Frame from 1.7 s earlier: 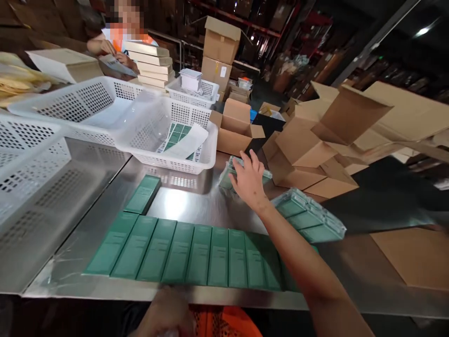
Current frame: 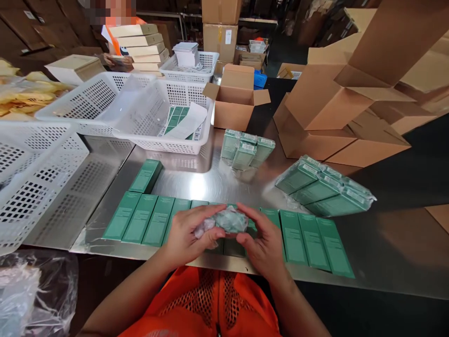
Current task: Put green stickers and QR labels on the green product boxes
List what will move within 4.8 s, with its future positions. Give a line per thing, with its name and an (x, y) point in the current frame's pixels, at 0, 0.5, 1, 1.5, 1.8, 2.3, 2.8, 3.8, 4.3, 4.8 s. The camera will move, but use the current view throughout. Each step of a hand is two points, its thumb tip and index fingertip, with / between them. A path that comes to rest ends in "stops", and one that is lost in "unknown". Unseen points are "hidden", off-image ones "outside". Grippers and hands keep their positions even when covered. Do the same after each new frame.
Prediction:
green product box: (230, 221) (230, 217) (272, 185) (161, 172) (161, 177) stops
green product box: (229, 144) (229, 144) (229, 144) (229, 144) (229, 144) (229, 147) (214, 142) (240, 224) (177, 184) (183, 170)
bunch of clear plastic wrappers: (204, 227) (198, 218) (222, 238) (148, 297) (157, 280) (154, 278) (180, 244) (216, 243) (161, 224) (148, 238)
left hand: (224, 232)/(227, 209) (211, 225)/(214, 231) (203, 239)/(205, 246) (144, 307)/(164, 298) (172, 285)/(137, 289) (159, 273)/(166, 267) (187, 227)/(187, 207) (225, 237)/(224, 226) (157, 212)/(154, 201) (144, 236)/(145, 232)
right hand: (237, 240)/(237, 205) (230, 229)/(241, 207) (273, 193)/(255, 184) (162, 163)/(172, 155) (163, 171)/(174, 164) (221, 142)/(228, 123) (217, 148)/(222, 130) (238, 238)/(235, 217) (174, 160)/(180, 173) (183, 150)/(188, 157)

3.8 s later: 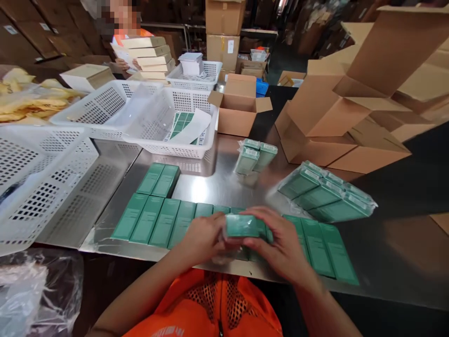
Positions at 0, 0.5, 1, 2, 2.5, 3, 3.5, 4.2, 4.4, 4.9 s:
green product box: (245, 227) (186, 187) (189, 173) (180, 182) stops
green product box: (246, 160) (246, 160) (246, 160) (250, 174) (240, 227) (243, 225) (244, 235) (249, 213) stops
bunch of clear plastic wrappers: (221, 245) (170, 224) (160, 237) (201, 253) (229, 240) (233, 238) (205, 212) (205, 204) (206, 205) (210, 226)
left hand: (230, 240)/(229, 228) (167, 213)/(164, 203) (157, 235)/(157, 231) (212, 220)/(218, 217) (233, 234)/(235, 209) (229, 233)/(244, 218) (229, 240)/(228, 244) (233, 222)/(236, 221) (237, 227)/(232, 226) (233, 227)/(230, 229)
right hand: (245, 239)/(241, 219) (184, 164)/(188, 176) (190, 154)/(194, 161) (258, 183)/(263, 167) (246, 234)/(246, 213) (258, 240)/(245, 236) (252, 246)/(257, 251) (260, 226)/(254, 226) (257, 229)/(255, 230) (247, 231)/(256, 225)

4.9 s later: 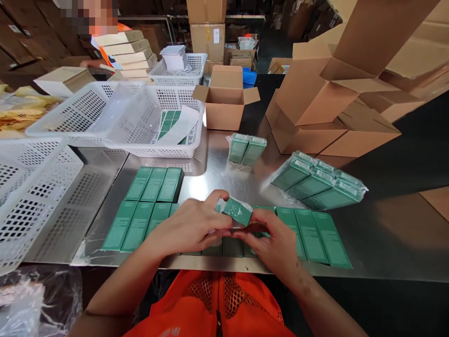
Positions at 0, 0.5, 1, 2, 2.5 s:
green product box: (237, 212) (237, 216) (193, 180) (184, 184) (184, 184)
green product box: (238, 149) (238, 149) (238, 149) (223, 178) (231, 224)
bunch of clear plastic wrappers: (201, 227) (206, 244) (194, 233) (175, 258) (214, 237)
left hand: (223, 227)/(221, 228) (218, 233)/(223, 232) (178, 271)/(197, 262) (188, 233)/(187, 217) (222, 234)/(226, 209)
right hand: (237, 230)/(247, 222) (232, 230)/(241, 206) (198, 167)/(208, 163) (225, 188)/(228, 169) (247, 243)/(234, 246)

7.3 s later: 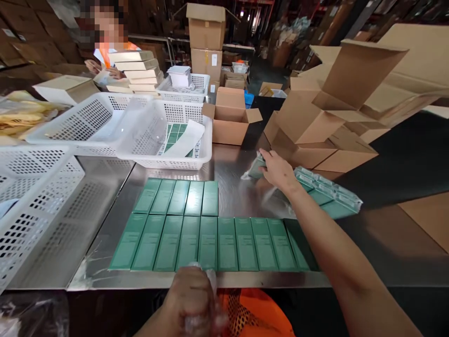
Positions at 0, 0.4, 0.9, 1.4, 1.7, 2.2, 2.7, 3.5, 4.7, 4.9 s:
green product box: (257, 168) (234, 226) (254, 248) (248, 246) (247, 246) (249, 248) (253, 254) (247, 248) (225, 198) (225, 198)
bunch of clear plastic wrappers: (203, 295) (217, 247) (243, 257) (228, 233) (235, 246) (234, 230) (229, 240) (224, 260) (187, 315) (197, 316)
left hand: (216, 306)/(208, 316) (219, 231)/(214, 203) (254, 258)/(259, 260) (243, 259)/(251, 270) (255, 267)/(252, 257) (257, 272)/(242, 267) (245, 257)/(248, 264) (233, 253)/(235, 256) outside (202, 318)/(198, 316)
right hand: (258, 164)/(260, 151) (243, 237)/(252, 224) (294, 269)/(280, 272) (271, 259)/(268, 258) (270, 262)/(267, 261) (272, 258)/(272, 248) (276, 266)/(272, 272) (273, 275)/(276, 238) (245, 178)/(249, 162) (290, 180)/(289, 170)

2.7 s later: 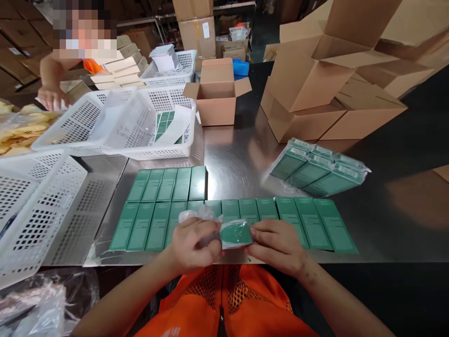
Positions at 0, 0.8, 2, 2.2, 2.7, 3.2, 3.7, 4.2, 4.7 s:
green product box: (236, 233) (235, 228) (212, 181) stops
green product box: (287, 165) (287, 165) (287, 165) (287, 165) (285, 163) (231, 221) (229, 231) (232, 219) (249, 220)
bunch of clear plastic wrappers: (200, 221) (204, 240) (159, 286) (167, 288) (193, 285) (208, 249) (203, 258) (187, 205) (205, 227)
left hand: (215, 237)/(218, 242) (212, 233)/(216, 235) (152, 308)/(147, 305) (170, 289)/(168, 288) (202, 269)/(182, 285) (223, 232)/(225, 212) (212, 254)/(221, 247) (218, 224)/(216, 223) (225, 230)/(233, 229)
right hand: (249, 244)/(246, 249) (240, 252)/(243, 217) (230, 159)/(233, 141) (280, 154)/(280, 143) (286, 168)/(278, 153) (238, 237)/(240, 205) (240, 242)/(236, 245) (233, 252)/(239, 228) (271, 224)/(264, 229)

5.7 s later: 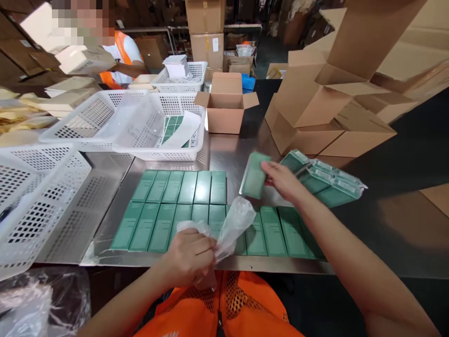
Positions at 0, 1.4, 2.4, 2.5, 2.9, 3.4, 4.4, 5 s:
bunch of clear plastic wrappers: (219, 239) (209, 230) (216, 201) (221, 200) (218, 199) (229, 216) (228, 195) (223, 201)
left hand: (208, 255)/(208, 266) (216, 206)/(213, 193) (217, 216)/(204, 193) (221, 221)/(209, 193) (217, 209)/(198, 185) (223, 219)/(216, 190) unknown

